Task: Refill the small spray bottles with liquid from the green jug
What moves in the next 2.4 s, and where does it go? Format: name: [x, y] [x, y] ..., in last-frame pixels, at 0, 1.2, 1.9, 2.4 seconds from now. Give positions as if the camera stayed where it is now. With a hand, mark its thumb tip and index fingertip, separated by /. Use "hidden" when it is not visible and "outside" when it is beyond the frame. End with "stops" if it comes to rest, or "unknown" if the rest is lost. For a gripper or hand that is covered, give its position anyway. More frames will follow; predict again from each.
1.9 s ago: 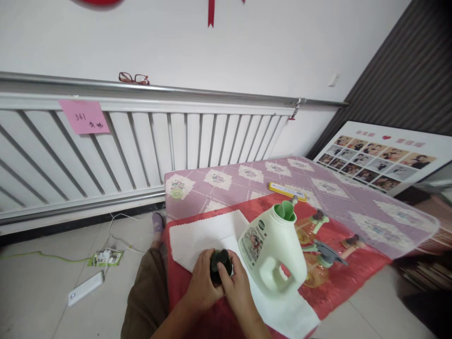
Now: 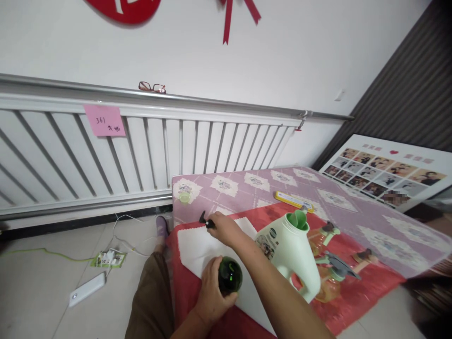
large pale green jug: [288, 254] [288, 254] [296, 261] [332, 312]
black pump head with tube: [208, 222] [200, 236] stops
right hand: [208, 227]/[207, 220] [324, 303]/[326, 291] [309, 273]/[312, 279] [354, 307]/[329, 287]

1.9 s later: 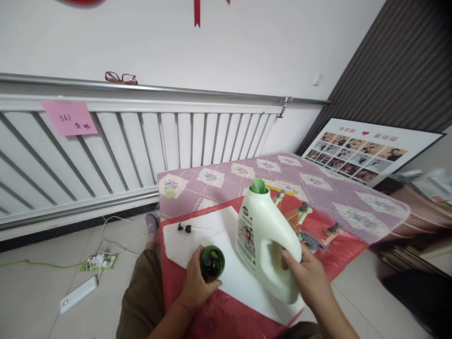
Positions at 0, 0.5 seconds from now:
large pale green jug: [266, 240] [288, 281]
right hand: [279, 249]/[283, 255] [311, 274]/[295, 259]

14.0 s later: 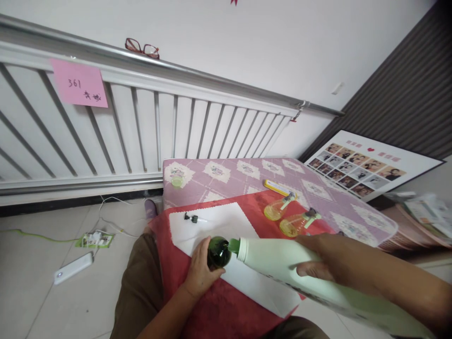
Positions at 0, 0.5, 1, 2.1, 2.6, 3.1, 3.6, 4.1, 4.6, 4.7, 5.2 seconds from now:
large pale green jug: hidden [298, 272] [270, 233] [274, 235] stops
black pump head with tube: [191, 218] [191, 218] [191, 218] hidden [188, 213] [209, 202] [253, 231] [228, 237] [227, 244] stops

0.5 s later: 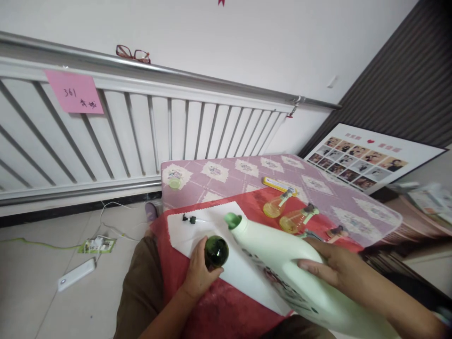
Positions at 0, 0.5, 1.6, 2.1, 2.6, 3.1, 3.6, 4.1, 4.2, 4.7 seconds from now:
large pale green jug: [293, 268] [267, 230] stops
black pump head with tube: [189, 219] [189, 219] hidden [186, 214] [205, 202] [248, 229] [225, 236] [225, 244] stops
right hand: [297, 258]/[294, 253] [280, 244]/[281, 249] [182, 218]/[185, 212] [184, 219]/[187, 213] [203, 206]/[202, 204] [247, 227]/[247, 226] [223, 240]/[220, 236] [217, 246]/[220, 237] stops

